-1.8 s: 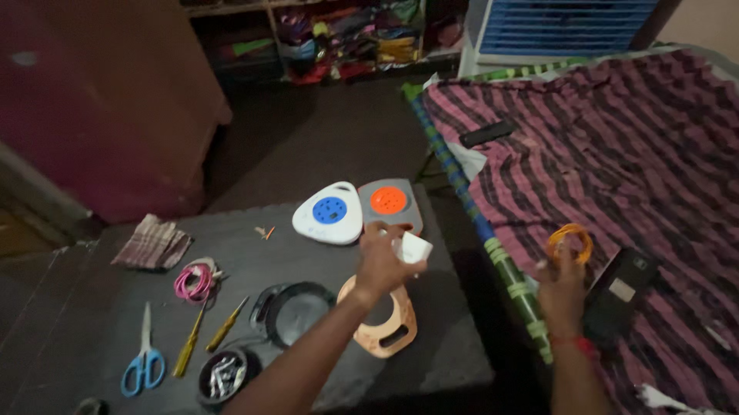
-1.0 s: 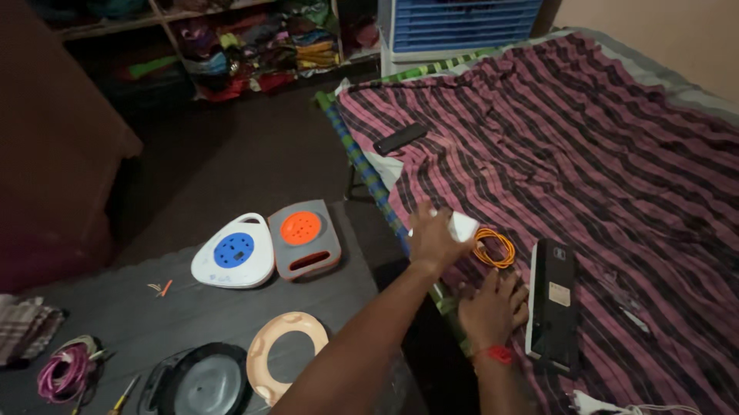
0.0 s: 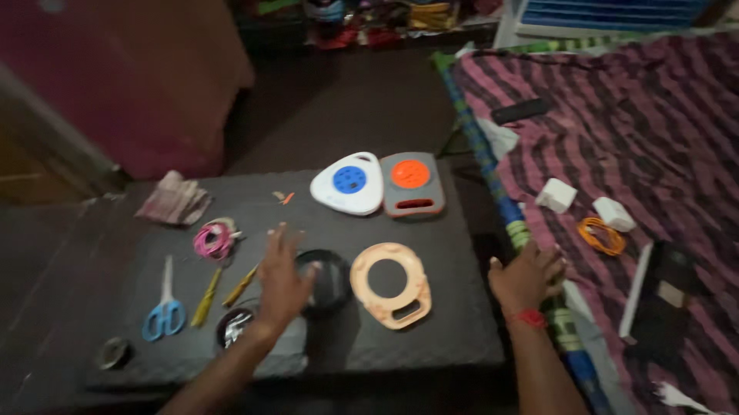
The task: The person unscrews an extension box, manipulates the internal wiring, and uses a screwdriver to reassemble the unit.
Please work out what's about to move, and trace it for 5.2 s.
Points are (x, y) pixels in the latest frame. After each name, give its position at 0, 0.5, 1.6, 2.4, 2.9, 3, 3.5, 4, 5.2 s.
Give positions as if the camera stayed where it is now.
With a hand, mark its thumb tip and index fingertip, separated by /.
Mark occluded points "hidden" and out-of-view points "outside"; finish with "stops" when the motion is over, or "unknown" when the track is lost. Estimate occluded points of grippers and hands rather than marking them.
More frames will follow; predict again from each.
coiled pink cable: (212, 240) (212, 240) (207, 239) (156, 277) (176, 271) (173, 271) (180, 269) (245, 299) (587, 269)
coiled off-white cable: (225, 228) (225, 228) (225, 228) (225, 228) (223, 231) (229, 232) (194, 253) (263, 299) (599, 285)
left hand: (317, 268)/(299, 234) (222, 325)/(204, 298) (216, 294)/(215, 289) (160, 268)/(176, 259) (159, 273)/(176, 263) (155, 273)/(174, 261) (165, 261)/(197, 253) (240, 294)/(261, 281) (584, 267)/(582, 255)
right hand: (493, 263)/(534, 240) (312, 285)/(311, 253) (214, 263)/(211, 242) (164, 292)/(157, 276) (237, 239)/(234, 235) (242, 244)/(246, 239) (220, 266)/(209, 254) (288, 296)/(293, 275) (608, 288)/(606, 276)

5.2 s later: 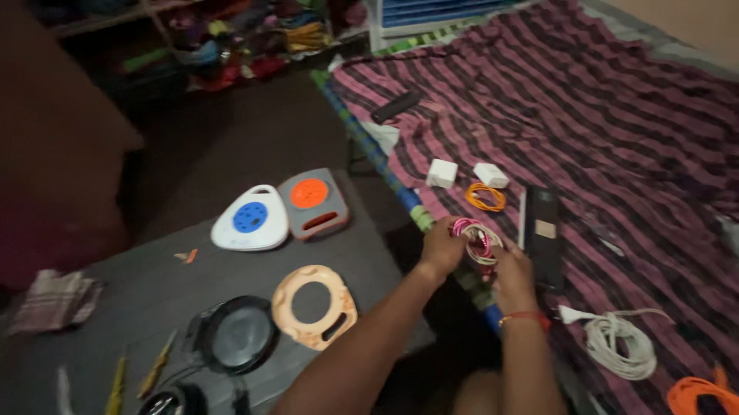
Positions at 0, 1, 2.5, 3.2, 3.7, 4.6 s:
coiled pink cable: (471, 235) (502, 225) hidden hidden (503, 225) (503, 225)
coiled off-white cable: (484, 246) (511, 235) hidden hidden (511, 239) (511, 239)
black remote control: (396, 107) (396, 107) (396, 107) (402, 99) (343, 186) (245, 332)
left hand: (471, 234)/(468, 223) (468, 250)/(468, 228) (331, 178)/(326, 164) (323, 179)/(313, 165) (263, 232)/(257, 214) (273, 356)/(264, 332)
right hand: (494, 246)/(490, 235) (498, 232)/(527, 211) (387, 138)/(390, 109) (396, 116)/(405, 105) (348, 198)/(346, 175) (271, 379)/(265, 336)

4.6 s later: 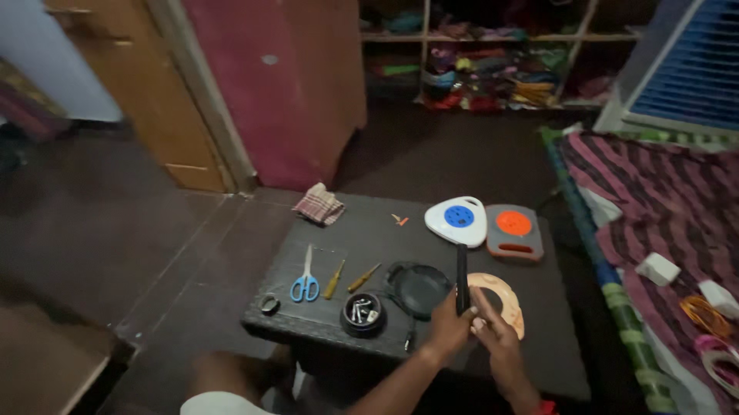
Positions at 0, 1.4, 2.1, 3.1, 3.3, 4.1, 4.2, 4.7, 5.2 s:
black remote control: (462, 280) (381, 209) (375, 200) stops
black round cord reel with wiring: (363, 314) (363, 314) (363, 314) (363, 314) (363, 314) (361, 295) (358, 293) stops
peach plastic extension box cover: (497, 303) (497, 303) (497, 303) (497, 303) (497, 303) (477, 288) (475, 290) (440, 292) (440, 292)
left hand: (474, 307)/(469, 289) (367, 198)/(360, 199) (383, 253)/(377, 236) (382, 331)/(384, 310) (379, 324)/(381, 310) (367, 309)/(364, 293) (369, 310)/(367, 294) (383, 325)/(381, 304) (383, 324)/(381, 307)
right hand: (477, 319)/(476, 291) (406, 267)/(408, 252) (438, 290)/(442, 269) (445, 330)/(447, 309) (441, 331)/(443, 309) (445, 321)/(458, 289) (445, 330)/(459, 302) (422, 330)/(423, 294) (422, 329)/(427, 307)

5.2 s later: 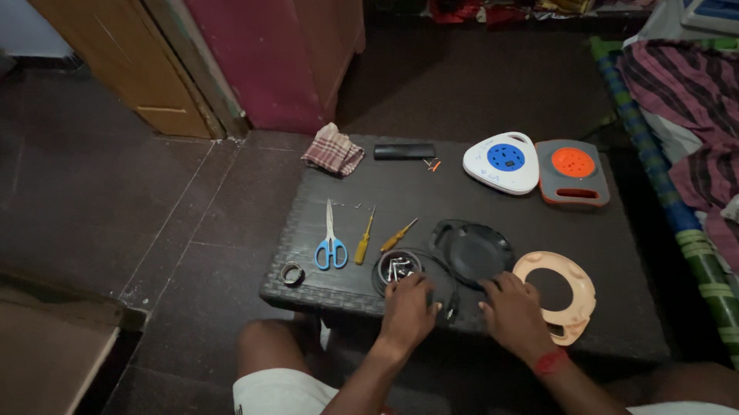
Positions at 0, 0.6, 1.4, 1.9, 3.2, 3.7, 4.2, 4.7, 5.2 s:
black remote control: (404, 151) (404, 151) (404, 151) (404, 151) (387, 156) (387, 159) (378, 155) (384, 163) (384, 163)
peach plastic extension box cover: (554, 294) (557, 294) (553, 294) (558, 292) (558, 292) (558, 292) (562, 327) (549, 296) (570, 264)
left hand: (439, 305)/(434, 286) (415, 304)/(401, 269) (407, 302)/(400, 287) (411, 249)/(399, 226) (385, 168)/(391, 159) (386, 172)/(380, 171) (379, 174)/(362, 155) (420, 278)/(402, 253) (410, 311)/(389, 271)
right hand: (482, 305)/(484, 280) (499, 314)/(501, 271) (504, 314)/(501, 279) (488, 272)/(489, 236) (453, 214)/(460, 189) (441, 228)/(445, 202) (507, 274)/(509, 242) (532, 337)/(550, 299) (506, 317)/(505, 268)

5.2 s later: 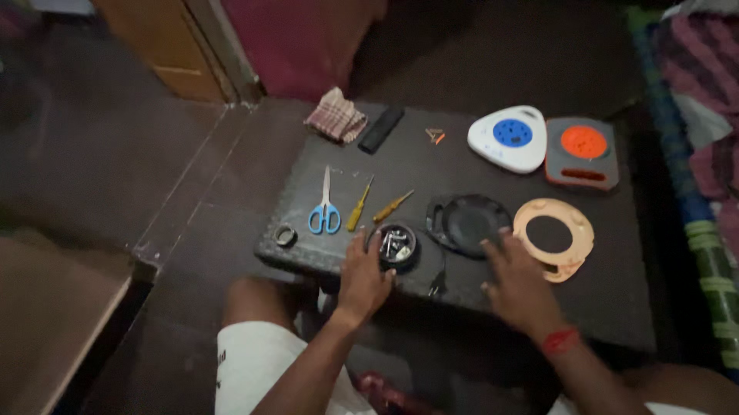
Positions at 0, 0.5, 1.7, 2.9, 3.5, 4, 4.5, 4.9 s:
black round cord reel with wiring: (395, 246) (395, 246) (447, 257) (426, 269) (442, 266) (473, 246) (458, 241) (429, 247)
left hand: (391, 274)/(373, 235) (400, 281)/(379, 238) (423, 283)/(428, 239) (409, 238)/(430, 236) (426, 256)/(440, 244) (447, 265)/(440, 234) (414, 241)/(418, 221) (409, 227)/(429, 222)
right hand: (484, 284)/(487, 238) (464, 289)/(472, 249) (463, 265)/(452, 258) (456, 283)/(455, 257) (477, 265)/(462, 250) (498, 256)/(479, 244) (485, 251)/(471, 241) (475, 263)/(478, 238)

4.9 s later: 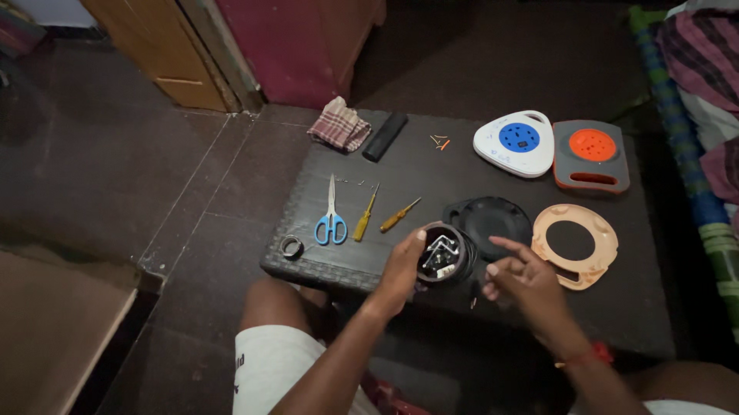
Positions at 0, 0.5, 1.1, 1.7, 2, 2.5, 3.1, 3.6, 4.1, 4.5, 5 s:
black round cord reel with wiring: (441, 254) (437, 241) (451, 259) (466, 256) (448, 273) (453, 270) (472, 255) (444, 271) (477, 262) (467, 266) (453, 245)
left hand: (420, 234)/(441, 229) (414, 228)/(424, 219) (442, 247)/(447, 226) (442, 249)/(433, 232) (440, 248)/(446, 240) (442, 249)/(451, 239) (439, 256)/(434, 243) (427, 244)/(449, 236) (433, 253)/(427, 266) (445, 254)/(450, 240) (426, 242)/(434, 233)
right hand: (489, 270)/(491, 244) (463, 271)/(463, 275) (501, 258)/(489, 241) (481, 267)/(486, 245) (464, 293)/(461, 268) (493, 267)/(484, 253) (482, 271)/(486, 248) (518, 252)/(522, 230) (486, 270)/(487, 253) (481, 273)/(481, 253) (464, 291)/(459, 273)

